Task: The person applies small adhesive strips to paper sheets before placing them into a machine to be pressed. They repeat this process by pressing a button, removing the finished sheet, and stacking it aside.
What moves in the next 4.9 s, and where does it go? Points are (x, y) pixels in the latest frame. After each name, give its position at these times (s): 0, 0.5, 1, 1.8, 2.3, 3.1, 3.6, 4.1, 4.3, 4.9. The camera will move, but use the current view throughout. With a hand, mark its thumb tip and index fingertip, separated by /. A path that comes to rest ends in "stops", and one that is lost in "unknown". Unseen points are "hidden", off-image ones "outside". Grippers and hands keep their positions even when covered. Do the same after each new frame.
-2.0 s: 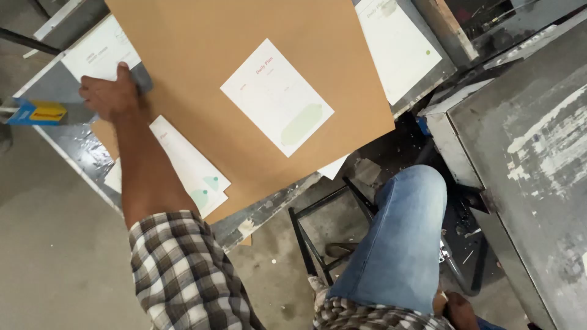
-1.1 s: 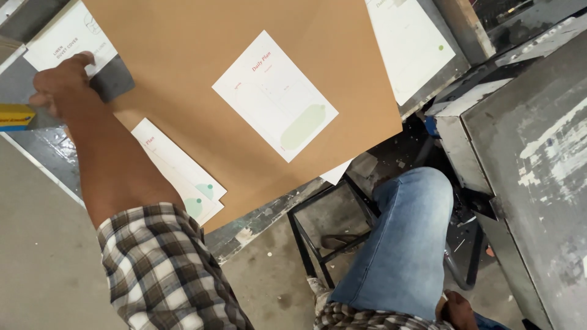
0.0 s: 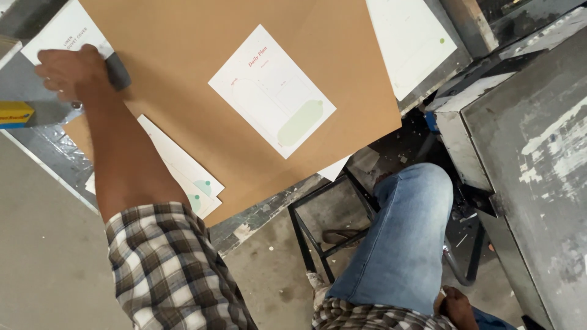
white paper card: (66, 39) (81, 38) (207, 119) (456, 278) (433, 288) (408, 297) outside outside outside outside
left hand: (87, 57)/(56, 62) (123, 65)/(88, 43) (51, 36)/(40, 23) (442, 249)/(447, 247) (457, 302)/(451, 293) (416, 284)/(414, 278) outside outside outside outside
right hand: (449, 286)/(444, 285) (450, 285)/(445, 283) (442, 274)/(437, 276) (475, 294)/(498, 276) (478, 319)/(477, 314) outside outside outside outside outside

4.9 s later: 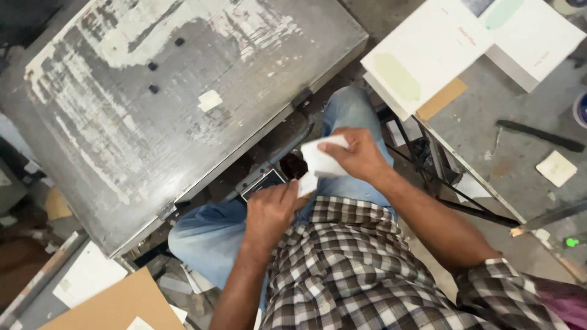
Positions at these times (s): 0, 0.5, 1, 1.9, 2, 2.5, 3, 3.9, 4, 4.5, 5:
white paper card: (326, 156) (291, 126) (262, 164) (275, 182) (281, 187) (285, 180) (285, 178) (289, 190) (289, 189) (293, 179) (282, 181)
torn white paper scrap: (307, 184) (186, 272) outside outside stops
left hand: (293, 196)/(294, 182) (185, 284)/(183, 285) outside (265, 193)/(270, 191) (270, 194)/(275, 191) (277, 194)/(275, 189) (273, 188)/(272, 177) (279, 182)/(276, 180) (278, 182)/(277, 183) (275, 177)/(273, 179) (283, 178)/(281, 175)
right hand: (320, 148)/(325, 151) (303, 105)/(299, 106) (278, 150)/(273, 147) (286, 167)/(280, 158) (280, 166)/(274, 157) (283, 162)/(283, 162) (288, 159)/(289, 160) (278, 177)/(279, 176) (279, 177)/(281, 176) (281, 165)/(283, 168) (279, 167)/(281, 172)

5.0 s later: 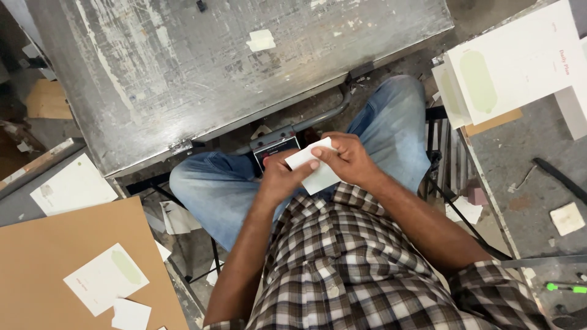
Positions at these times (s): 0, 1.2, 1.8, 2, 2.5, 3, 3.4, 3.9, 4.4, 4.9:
white paper card: (314, 165) (318, 150) (313, 162) (311, 161) (308, 151) (299, 155) stops
red tape dispenser: hidden hidden hidden outside outside (581, 201) (582, 199) (564, 202) (550, 189) (550, 189)
left hand: (315, 163)/(313, 159) (318, 168)/(311, 161) (319, 171)/(317, 174) (317, 167)/(316, 170) (313, 153)/(316, 150) (304, 156)/(307, 153) stops
right hand: (316, 150)/(315, 155) (318, 149)/(317, 151) (339, 158)/(334, 139) (399, 159)/(422, 138) (493, 206)/(496, 209) (507, 178)/(538, 188) (525, 203)/(552, 203) (555, 199)/(536, 195) (535, 199)/(535, 194) (531, 198)/(527, 196)

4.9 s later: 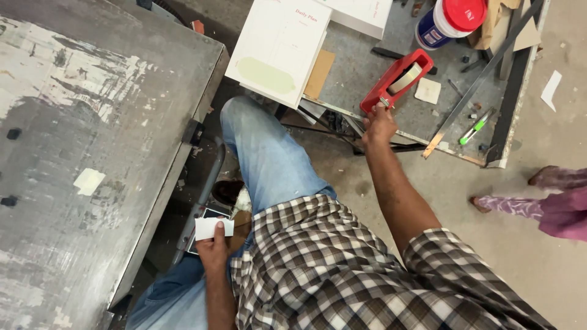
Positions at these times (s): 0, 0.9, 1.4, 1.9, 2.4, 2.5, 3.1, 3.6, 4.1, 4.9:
white paper card: (214, 228) (123, 252) (105, 261) (105, 261) (105, 261) (105, 261) (105, 261) (105, 261) (121, 265) (134, 162)
clear adhesive tape strip: (383, 104) (312, 151) (206, 197) (192, 210) (213, 224) (212, 227) (207, 231) (179, 249) (122, 307) (41, 222)
left hand: (220, 223)/(220, 218) (137, 255)/(105, 256) (186, 246)/(160, 236) (216, 241)/(202, 230) (207, 250)/(202, 252) (197, 246)/(194, 248) (197, 240)/(197, 238) (169, 265)/(170, 265) (124, 311)/(111, 305) (36, 228)/(38, 229)
right hand: (381, 103)/(379, 103) (314, 159)/(315, 158) (240, 222)/(218, 222) (232, 224)/(208, 227) (238, 195)/(216, 188) (232, 202)/(214, 193) (212, 220)/(216, 220) (191, 238)/(178, 232) (167, 264)/(126, 268) (147, 158)/(133, 153)

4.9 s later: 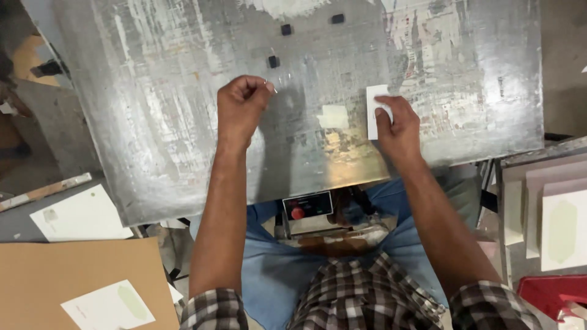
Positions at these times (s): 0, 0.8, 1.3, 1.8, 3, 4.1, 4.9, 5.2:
white paper card: (378, 112) (382, 96) (332, 54) (309, 45) (305, 55) (293, 54) (299, 54) (302, 52)
clear adhesive tape strip: (277, 84) (284, 48) (287, 51) (285, 53) (285, 51) hidden hidden hidden
left hand: (270, 86)/(269, 87) (278, 48)/(277, 49) (277, 49)/(278, 49) (280, 46)/(280, 48) (280, 43)/(279, 60) (302, 48)/(295, 73) (262, 73)/(259, 61) (261, 74)/(259, 62)
right hand: (379, 110)/(378, 98) (382, 107)/(382, 92) (329, 61)/(340, 36) (307, 43)/(311, 45) (303, 52)/(316, 59) (292, 54)/(301, 55) (295, 51)/(306, 52) (299, 50)/(309, 53)

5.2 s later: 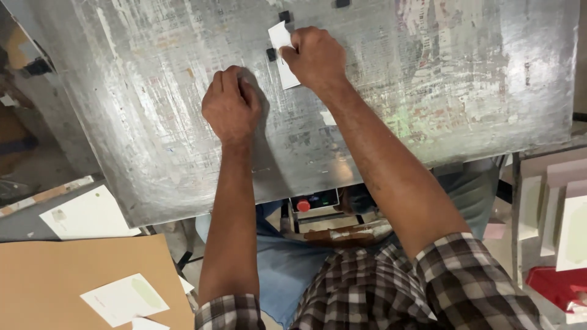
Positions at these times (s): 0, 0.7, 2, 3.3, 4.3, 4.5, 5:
white paper card: (285, 55) (345, 34) (342, 41) (346, 42) (347, 37) stops
left hand: (242, 82)/(238, 70) (277, 70)/(234, 47) (268, 53)/(240, 27) (276, 64)/(269, 49) (281, 62)/(264, 32) (284, 59)/(263, 34) (280, 46)/(256, 24)
right hand: (283, 51)/(295, 53) (346, 29)/(351, 43) (342, 37)/(350, 48) (347, 39)/(352, 48) (348, 36)/(356, 46) (348, 34)/(358, 47) (352, 32)/(357, 42)

